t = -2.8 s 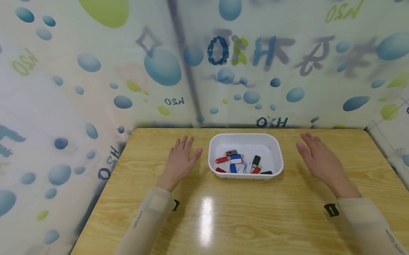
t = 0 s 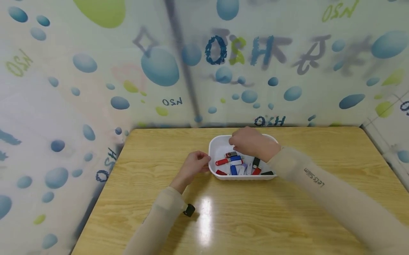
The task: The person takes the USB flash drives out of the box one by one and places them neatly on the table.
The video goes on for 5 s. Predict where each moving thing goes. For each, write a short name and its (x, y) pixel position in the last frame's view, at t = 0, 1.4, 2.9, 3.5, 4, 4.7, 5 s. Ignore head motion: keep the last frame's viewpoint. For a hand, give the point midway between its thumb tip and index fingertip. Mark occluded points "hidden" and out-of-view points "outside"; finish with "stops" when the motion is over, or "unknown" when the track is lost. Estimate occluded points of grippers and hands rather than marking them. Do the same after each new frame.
dark red and silver swivel USB drive: (231, 154) (230, 149) (279, 173) (275, 190) (275, 192) (274, 193) (273, 197)
right hand: (230, 150) (229, 150) (272, 174) (269, 190) (269, 193) (269, 194) (268, 185)

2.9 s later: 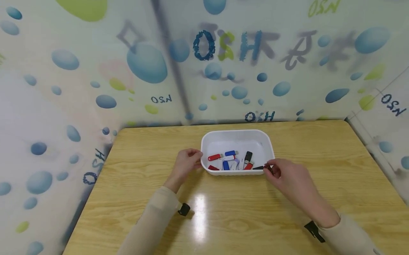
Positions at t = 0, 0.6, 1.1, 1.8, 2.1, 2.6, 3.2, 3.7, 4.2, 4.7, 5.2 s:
dark red and silver swivel USB drive: (269, 168) (266, 185) (266, 186) (265, 188) (264, 192) stops
right hand: (262, 169) (260, 186) (260, 188) (260, 189) (259, 181) (248, 157) (231, 149) (215, 153) (211, 155) (210, 158) (212, 152)

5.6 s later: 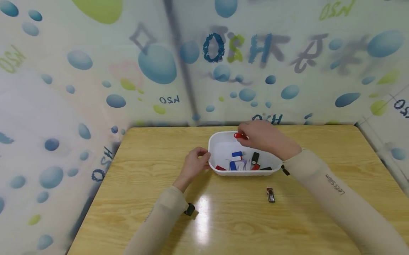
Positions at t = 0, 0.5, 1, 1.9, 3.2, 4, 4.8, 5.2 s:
long red USB drive: (240, 135) (259, 142) (277, 164) (283, 189) (273, 190) (256, 191) stops
right hand: (237, 141) (256, 148) (271, 169) (277, 190) (268, 190) (252, 202) (256, 192) (256, 197)

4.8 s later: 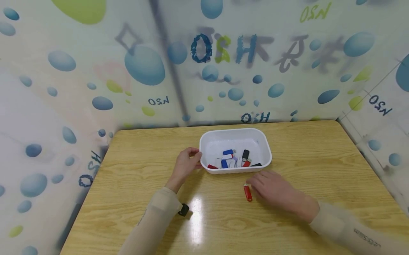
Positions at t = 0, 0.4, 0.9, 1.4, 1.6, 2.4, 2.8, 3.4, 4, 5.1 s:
long red USB drive: (248, 193) (247, 190) (253, 188) (271, 185) (269, 186) (270, 187) (270, 188) stops
left hand: (198, 152) (198, 152) (198, 152) (198, 152) (198, 152) (198, 152) (199, 153) (198, 152) (198, 153) (207, 150)
right hand: (247, 188) (247, 194) (252, 193) (269, 190) (268, 190) (266, 188) (257, 191) (270, 190) (269, 190) (252, 148)

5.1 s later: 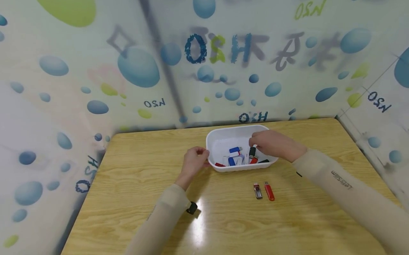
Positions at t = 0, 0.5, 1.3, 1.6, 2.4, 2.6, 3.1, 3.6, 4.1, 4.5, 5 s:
black USB drive: (252, 152) (252, 153) (253, 153) (255, 150) (261, 147) (265, 150) (276, 164) (283, 181) (282, 189) stops
right hand: (251, 149) (249, 152) (252, 155) (254, 151) (260, 149) (263, 152) (273, 167) (278, 183) (278, 192) stops

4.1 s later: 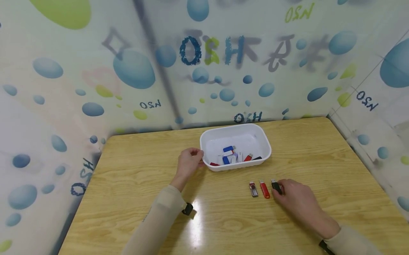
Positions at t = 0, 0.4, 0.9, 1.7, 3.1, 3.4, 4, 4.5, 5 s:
small red USB drive: (248, 158) (248, 158) (248, 158) (248, 158) (248, 158) (248, 158) (248, 159) (249, 148) (252, 146)
right hand: (272, 189) (272, 191) (272, 191) (265, 162) (247, 156) (247, 155) (245, 156) (247, 151) (248, 150)

